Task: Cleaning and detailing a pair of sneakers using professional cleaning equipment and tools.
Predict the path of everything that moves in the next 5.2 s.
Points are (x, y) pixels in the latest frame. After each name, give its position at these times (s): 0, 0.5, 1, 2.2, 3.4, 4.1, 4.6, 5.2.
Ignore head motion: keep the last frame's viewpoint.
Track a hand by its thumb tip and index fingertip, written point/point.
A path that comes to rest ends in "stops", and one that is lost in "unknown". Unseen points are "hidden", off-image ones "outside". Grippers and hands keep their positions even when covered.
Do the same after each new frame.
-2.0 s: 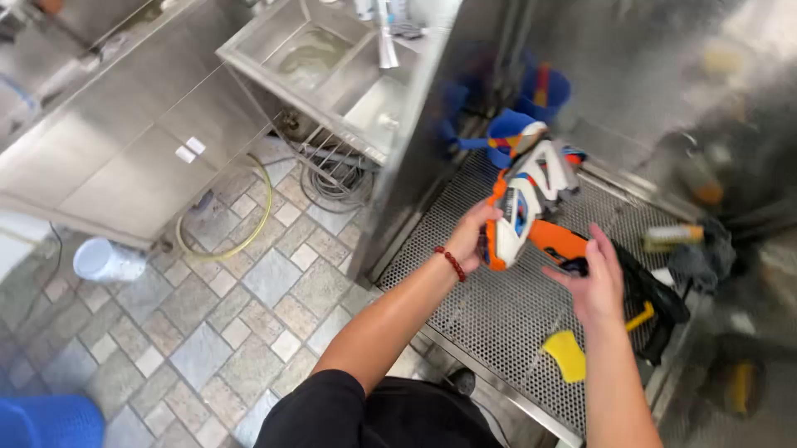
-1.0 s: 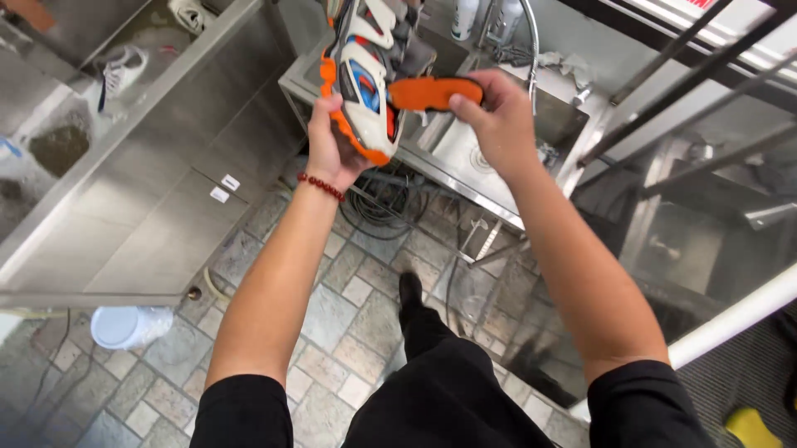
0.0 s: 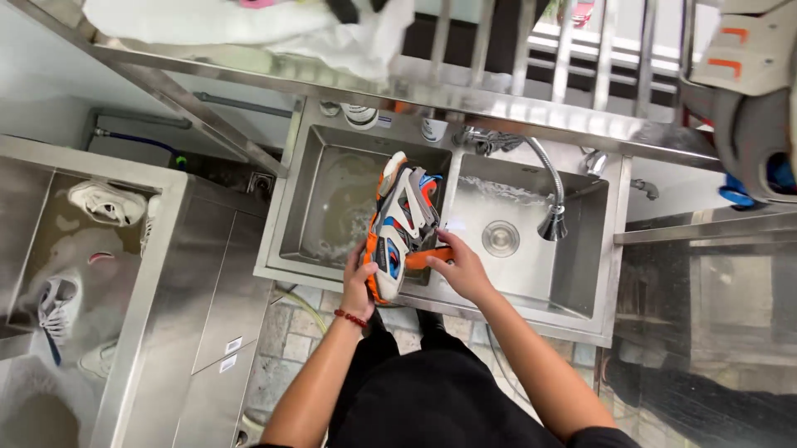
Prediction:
white, orange and blue sneaker: (401, 227) (358, 205) (361, 192) (358, 198) (340, 204) (367, 216) stops
left hand: (373, 266)/(369, 238) (343, 231)/(342, 215) (350, 228)/(350, 192) (353, 190)/(353, 194) (340, 242)/(326, 223) (322, 232)/(322, 230) (363, 217)/(362, 203) (354, 259)/(350, 248)
right hand: (429, 259)/(439, 230) (371, 214)/(386, 213) (374, 231)/(385, 222) (374, 212)/(387, 184) (341, 249)/(365, 209) (397, 255)/(406, 237) (434, 240)/(452, 208) (793, 210)/outside

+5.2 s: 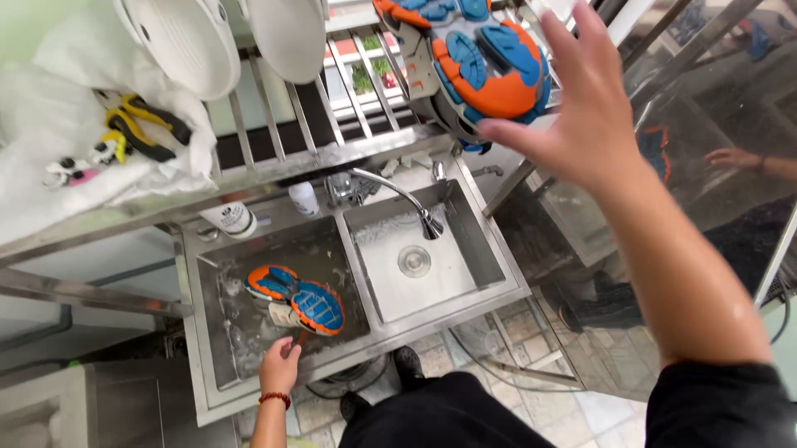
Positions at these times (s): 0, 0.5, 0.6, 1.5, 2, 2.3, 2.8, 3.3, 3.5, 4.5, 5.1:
white, orange and blue sneaker: (467, 62) (456, 89) (435, 120) (433, 254) (438, 304) (395, 285) (346, 283) (316, 277) (315, 271) (291, 247) outside
left hand: (300, 348)/(292, 340) (353, 309)/(343, 291) (412, 292)/(395, 270) (487, 421)/(490, 423) (438, 429)/(442, 416) (378, 397)/(353, 371) (351, 407)/(345, 402) (371, 387)/(358, 383) (376, 368)/(366, 365) (347, 313)/(335, 314) outside
right hand: (492, 130)/(547, 23) (515, 92)/(521, 43) (520, 153)/(533, 70) (530, 364)/(543, 234) (507, 383)/(475, 316) (449, 355)/(414, 324) (414, 329)/(364, 314) (396, 305)/(336, 305) (396, 295)/(338, 299) (346, 328)/(323, 266) outside

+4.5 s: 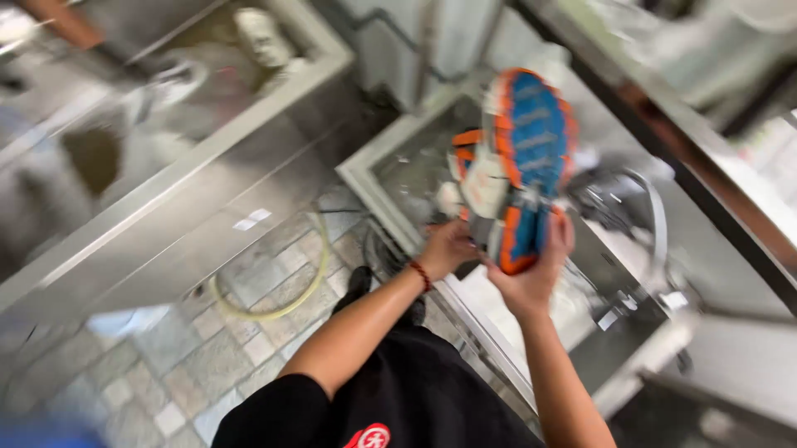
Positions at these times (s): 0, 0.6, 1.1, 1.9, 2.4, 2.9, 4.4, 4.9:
white, orange and blue sneaker: (517, 168) (135, 235) outside outside outside outside outside outside
left hand: (481, 250)/(473, 239) (168, 316)/(125, 306) outside outside outside outside outside outside
right hand: (487, 259)/(553, 214) (213, 273)/(199, 245) outside outside outside outside outside outside

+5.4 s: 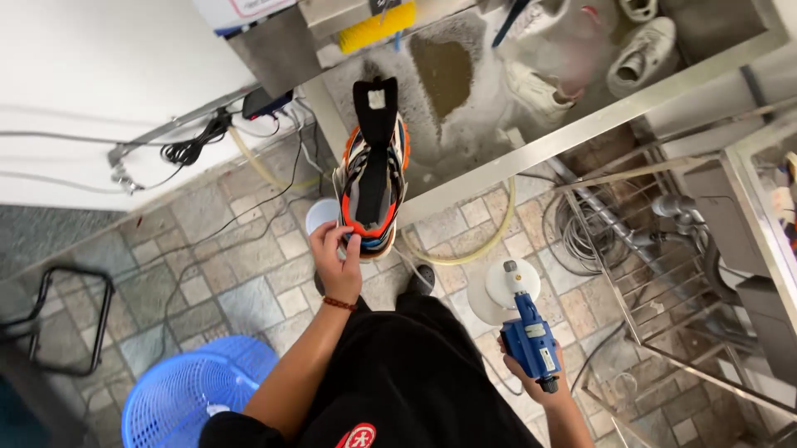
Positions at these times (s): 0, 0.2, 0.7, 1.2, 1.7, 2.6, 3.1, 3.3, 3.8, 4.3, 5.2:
white, orange and blue sneaker: (372, 184) (369, 183) (368, 190) (368, 189) (371, 183) (344, 183) (355, 181) (356, 179) (357, 181) (359, 181) (363, 180)
blue spray gun with white bottle: (528, 333) (527, 323) (492, 319) (496, 325) (499, 324) (474, 330) (481, 321) (480, 321) (470, 312) (475, 310) (483, 308)
left hand: (358, 236)/(352, 230) (356, 234)/(348, 227) (353, 238)/(351, 223) (362, 233)/(360, 230) (368, 227)/(370, 226) (356, 241)/(360, 238) (358, 234)/(365, 218) (354, 229)/(357, 227) (360, 235)/(347, 244) (354, 237)/(364, 246) (351, 235)/(348, 245)
right hand: (505, 357)/(509, 329) (515, 350)/(511, 333) (512, 360)/(507, 331) (511, 361)/(510, 344) (511, 360)/(507, 339) (495, 371)/(486, 333) (503, 366)/(499, 333) (504, 366)/(497, 329) (489, 354)/(485, 325) (494, 346)/(490, 321) (505, 348)/(495, 319)

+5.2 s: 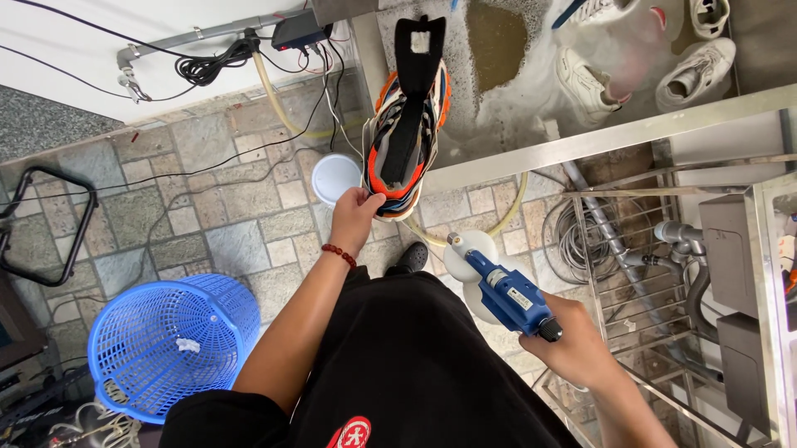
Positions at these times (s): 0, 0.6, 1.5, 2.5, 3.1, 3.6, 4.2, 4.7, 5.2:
white, orange and blue sneaker: (406, 139) (420, 138) (420, 130) stops
blue spray gun with white bottle: (508, 294) (501, 296) (510, 257) (517, 232) (507, 245) (502, 246) (499, 244) (506, 245) (498, 255)
left hand: (381, 194)/(374, 204) (389, 182)/(384, 179) (393, 187)/(378, 175) (397, 188)/(381, 174) (398, 187)/(380, 173) (404, 188)/(381, 172) (404, 188)/(381, 172) (396, 191)/(380, 172) (397, 187)/(380, 172)
right hand: (524, 337)/(519, 307) (518, 337)/(518, 307) (542, 300)/(531, 262) (557, 277)/(551, 248) (550, 290)/(548, 266) (544, 293)/(542, 269) (546, 292)/(544, 270) (549, 298)/(544, 277) (541, 307)/(532, 281)

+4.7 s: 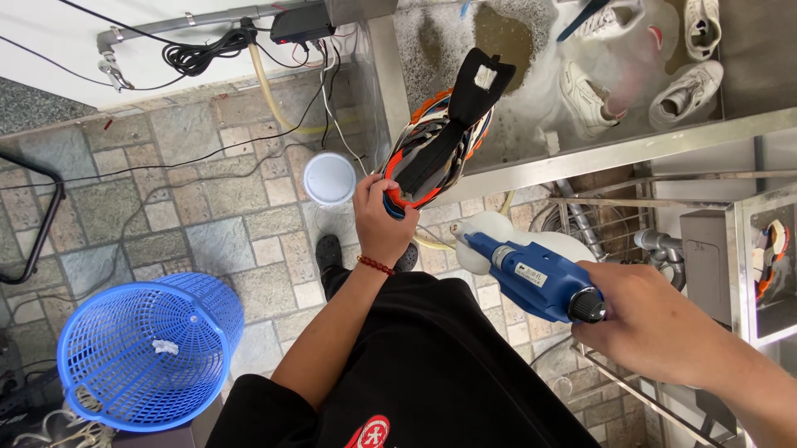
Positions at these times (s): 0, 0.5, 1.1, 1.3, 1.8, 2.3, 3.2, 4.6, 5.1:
blue spray gun with white bottle: (533, 274) (525, 284) (526, 282) (521, 278) (511, 270) (508, 265) (497, 307) (481, 313) (463, 314)
left hand: (409, 206)/(395, 186) (410, 201)/(394, 186) (411, 202)/(394, 185) (410, 201)/(394, 184) (411, 203)/(394, 183) (413, 203)/(395, 181) (399, 197)/(399, 194) (407, 187)/(409, 186) (407, 188)/(411, 187)
right hand: (580, 330)/(572, 308) (572, 340)/(560, 312) (564, 336)/(561, 306) (562, 331)/(555, 300) (556, 327)/(549, 295) (556, 321)/(558, 301) (520, 360)/(513, 322) (502, 368)/(510, 341) (480, 379)/(493, 357)

